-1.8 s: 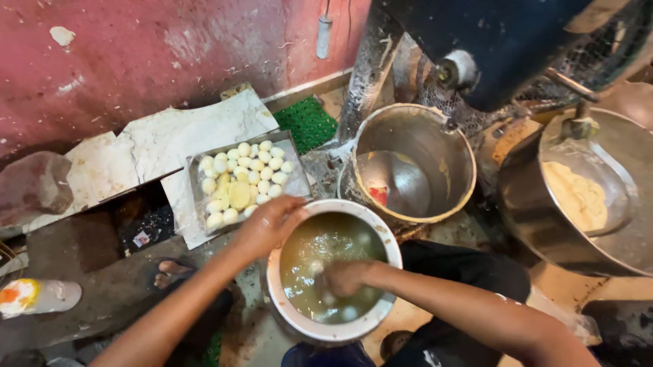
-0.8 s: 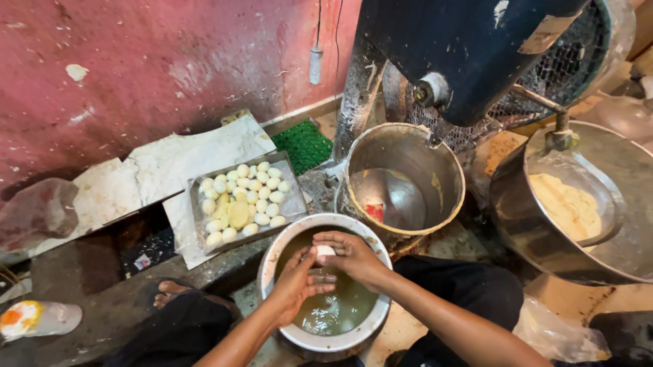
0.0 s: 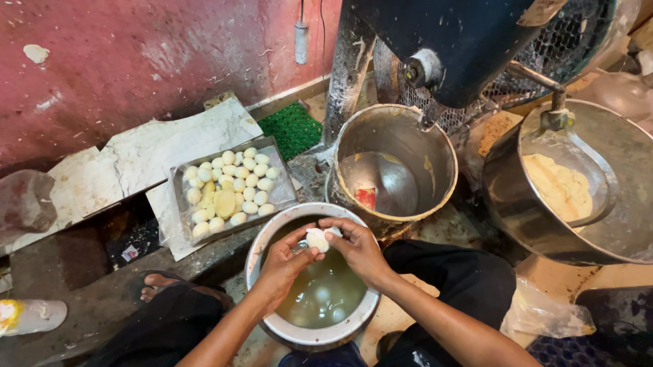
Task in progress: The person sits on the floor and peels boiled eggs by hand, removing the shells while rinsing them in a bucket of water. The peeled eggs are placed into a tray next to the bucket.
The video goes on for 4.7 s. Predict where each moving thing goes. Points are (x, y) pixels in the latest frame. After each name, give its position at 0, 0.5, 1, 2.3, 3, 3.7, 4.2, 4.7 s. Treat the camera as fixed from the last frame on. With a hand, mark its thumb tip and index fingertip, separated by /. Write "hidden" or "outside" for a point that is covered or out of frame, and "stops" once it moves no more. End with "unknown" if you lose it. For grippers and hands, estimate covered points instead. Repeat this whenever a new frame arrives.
left hand: (316, 250)/(315, 225) (308, 242)/(311, 225) (308, 236)/(315, 235) (318, 247)/(320, 238) (206, 180)/(203, 176) (311, 274)/(314, 262) (353, 280)/(354, 279) (338, 270)/(339, 269)
right hand: (326, 237)/(319, 226) (328, 240)/(322, 230) (331, 256)/(318, 233) (330, 279)/(320, 274) (330, 282)/(313, 265) (329, 268)/(329, 257) (370, 278)/(363, 252) (378, 282)/(372, 262)

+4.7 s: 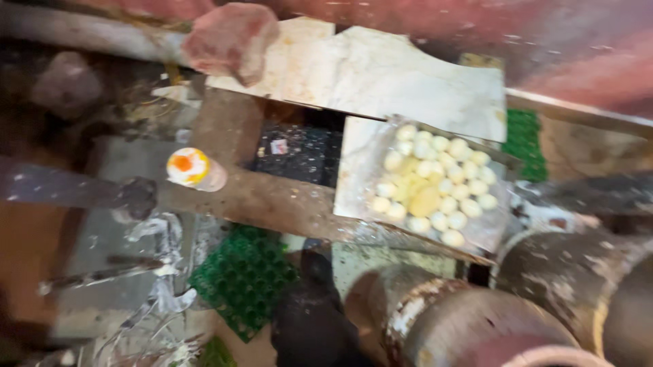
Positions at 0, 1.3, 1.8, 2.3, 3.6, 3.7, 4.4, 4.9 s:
left hand: (480, 364)/(478, 360) (434, 352)/(438, 343) outside/(512, 358) outside/(508, 366) outside/(535, 356) outside/(529, 359) outside/(536, 357) outside/(530, 356)
right hand: outside/(482, 347) (476, 317)/(472, 301) (414, 331)/(410, 313) outside outside outside outside/(529, 359) outside

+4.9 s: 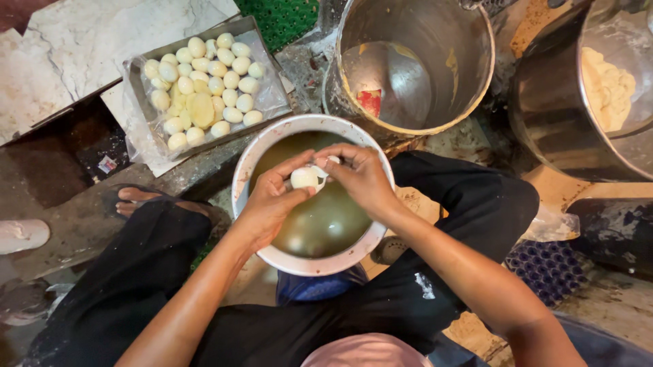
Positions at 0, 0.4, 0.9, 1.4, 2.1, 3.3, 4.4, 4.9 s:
boiled egg: (304, 179) (297, 172) (308, 180) (315, 160) (308, 171) (220, 52) (247, 35) (247, 35)
boiled egg: hidden hidden hidden hidden hidden hidden (316, 251) (298, 222)
left hand: (311, 192)/(311, 154) (294, 170)/(292, 149) (318, 196)/(314, 162) (319, 200)/(284, 155) (307, 202)/(287, 151) (238, 45)/(233, 37) (304, 180)/(315, 166) (302, 180)/(300, 162)
right hand: (320, 165)/(314, 159) (305, 198)/(304, 153) (320, 190)/(313, 175) (309, 173)/(300, 158) (318, 189)/(316, 180) (315, 199)/(305, 185) (297, 251)/(294, 246) (312, 211)/(299, 189)

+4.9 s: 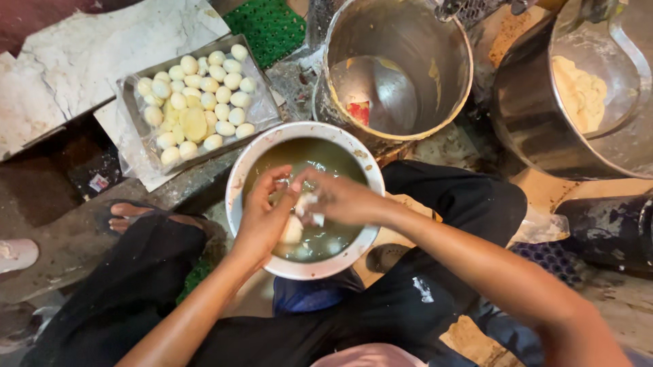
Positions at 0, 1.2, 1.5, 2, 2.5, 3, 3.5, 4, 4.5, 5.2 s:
boiled egg: (292, 229) (312, 188) (304, 192) (289, 179) (299, 179) (307, 179) (255, 148) (208, 121) (229, 138) (229, 138)
left hand: (295, 187)/(292, 170) (296, 184)/(292, 169) (292, 183)/(304, 174) (260, 165)/(288, 167) (290, 178)/(278, 156) (297, 193)/(295, 180) (215, 93)/(218, 117) (216, 108)/(210, 100) (308, 201)/(308, 181) (309, 180)/(306, 162)
right hand: (305, 217)/(292, 197) (303, 209)/(295, 179) (313, 192)/(303, 173) (299, 190)/(291, 171) (305, 193)/(297, 168) (311, 192)/(304, 173) (327, 202)/(316, 184) (332, 216)/(330, 198) (294, 201)/(296, 195) (318, 251)/(304, 243)

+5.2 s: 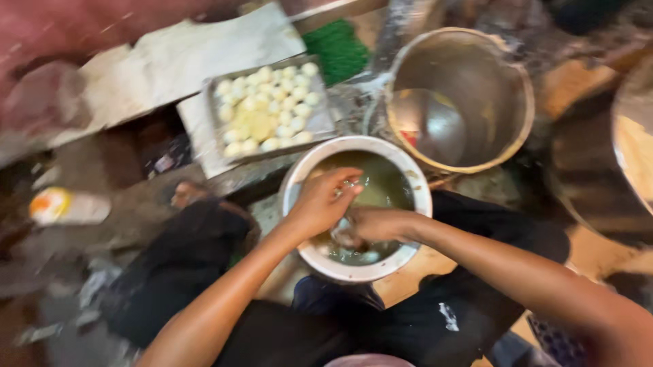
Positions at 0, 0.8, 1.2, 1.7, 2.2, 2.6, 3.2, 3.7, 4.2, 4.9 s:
boiled egg: (344, 228) (352, 245) (354, 191) (353, 186) (344, 190) (344, 187) (349, 186) (351, 186) (333, 186) hidden
left hand: (358, 190)/(357, 174) (361, 190)/(351, 170) (345, 190)/(349, 177) (351, 198)/(347, 177) (345, 199)/(346, 181) (331, 182)/(340, 169) (350, 206)/(347, 190) (331, 206)/(338, 180) (353, 181)/(353, 182) (251, 121)/(235, 103)
right hand: (351, 260)/(338, 251) (351, 245)/(342, 237) (364, 194)/(358, 182) (365, 194)/(359, 177) (373, 200)/(365, 177) (363, 198)/(361, 178) (347, 196)/(341, 182) (354, 200)/(349, 191) (366, 192)/(359, 176) (348, 234)/(334, 225)

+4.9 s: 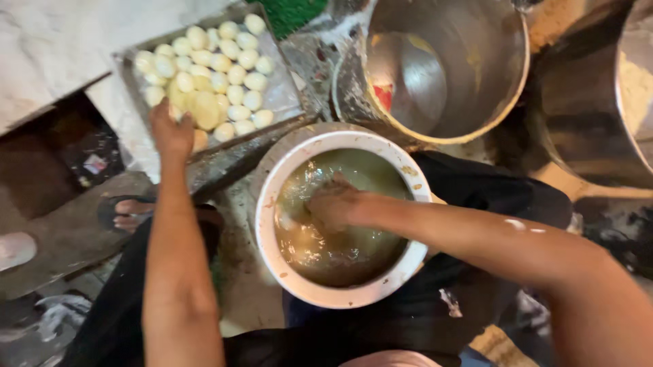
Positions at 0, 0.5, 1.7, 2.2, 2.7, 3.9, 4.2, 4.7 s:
boiled egg: hidden (327, 263) (332, 200) (336, 201) (337, 200) (330, 197) (335, 199) (329, 200)
left hand: (192, 103)/(165, 82) (262, 114)/(258, 106) (325, 205)/(322, 171) (320, 194)/(322, 180) (329, 196)/(340, 177) (338, 209)/(335, 173) (340, 215)/(331, 167) (335, 213)/(332, 164)
right hand: (333, 225)/(316, 214) (330, 277)/(312, 271) (349, 191)/(341, 181) (349, 221)/(351, 193) (359, 207)/(354, 190) (367, 206)/(368, 176) (363, 195)/(354, 181) (360, 187)/(346, 179)

